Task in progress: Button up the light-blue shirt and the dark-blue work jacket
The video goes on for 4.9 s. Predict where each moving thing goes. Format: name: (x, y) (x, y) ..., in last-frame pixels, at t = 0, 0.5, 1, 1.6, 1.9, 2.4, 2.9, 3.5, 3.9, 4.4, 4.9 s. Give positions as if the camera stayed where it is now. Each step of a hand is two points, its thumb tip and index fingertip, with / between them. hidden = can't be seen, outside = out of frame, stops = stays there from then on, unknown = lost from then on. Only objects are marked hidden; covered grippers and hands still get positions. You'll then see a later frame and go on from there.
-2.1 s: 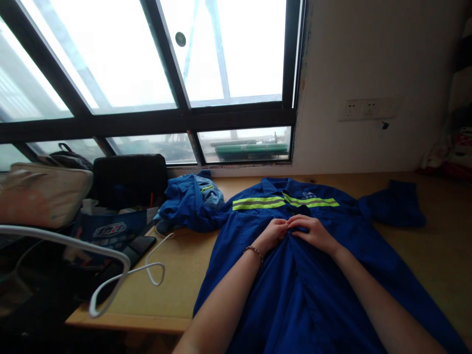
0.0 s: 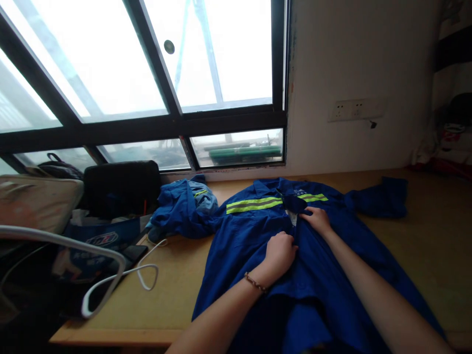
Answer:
left hand: (296, 247)/(292, 250) (292, 227)/(283, 233) (287, 232)/(288, 230) (289, 228)/(286, 230) (289, 229)/(289, 230) (289, 229)/(287, 231) (290, 229)/(287, 231) (291, 229)/(290, 232) (289, 229)/(289, 229) (291, 229)/(292, 231) (293, 231)/(292, 232)
right hand: (300, 214)/(302, 214) (301, 208)/(303, 208) (295, 229)/(287, 226) (294, 218)/(294, 208) (288, 225)/(282, 225) (290, 235)/(289, 233) (290, 236)/(290, 232) (290, 233)/(296, 235) (289, 234)/(287, 221) (289, 236)/(287, 236) (291, 237)/(287, 236)

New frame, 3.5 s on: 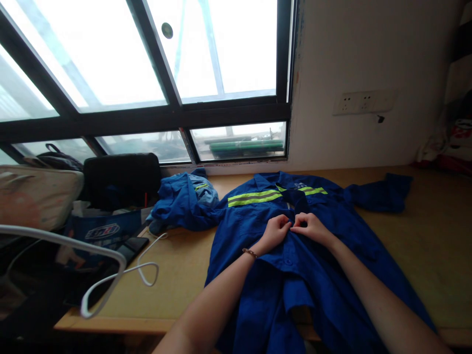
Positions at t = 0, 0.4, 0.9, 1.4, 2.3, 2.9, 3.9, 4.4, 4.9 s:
left hand: (292, 224)/(291, 227) (291, 224)/(291, 224) (292, 225)/(293, 226) (295, 227)/(294, 227) (303, 242)/(297, 244) (289, 223)/(289, 226) (288, 218)/(282, 226) (287, 220)/(283, 229) (291, 222)/(290, 228)
right hand: (291, 228)/(297, 231) (291, 229)/(288, 216) (290, 232)/(289, 231) (292, 232)/(288, 232) (308, 212)/(306, 211) (288, 230)/(286, 227) (287, 226)/(285, 228) (288, 228)/(292, 232) (289, 231)/(286, 231)

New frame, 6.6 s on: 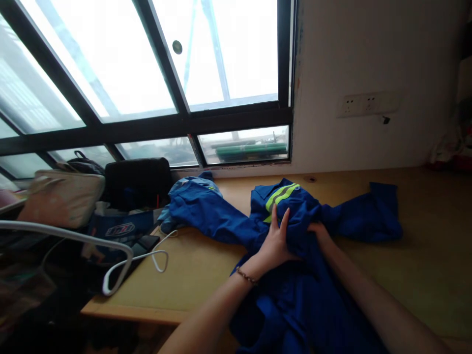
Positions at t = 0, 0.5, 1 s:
dark-blue work jacket with reflective stripes: (296, 246) (259, 200) hidden
left hand: (300, 265)/(289, 211) (246, 172)/(243, 168) unknown
right hand: (300, 223)/(298, 221) (276, 228)/(276, 201) (312, 225)/(309, 224)

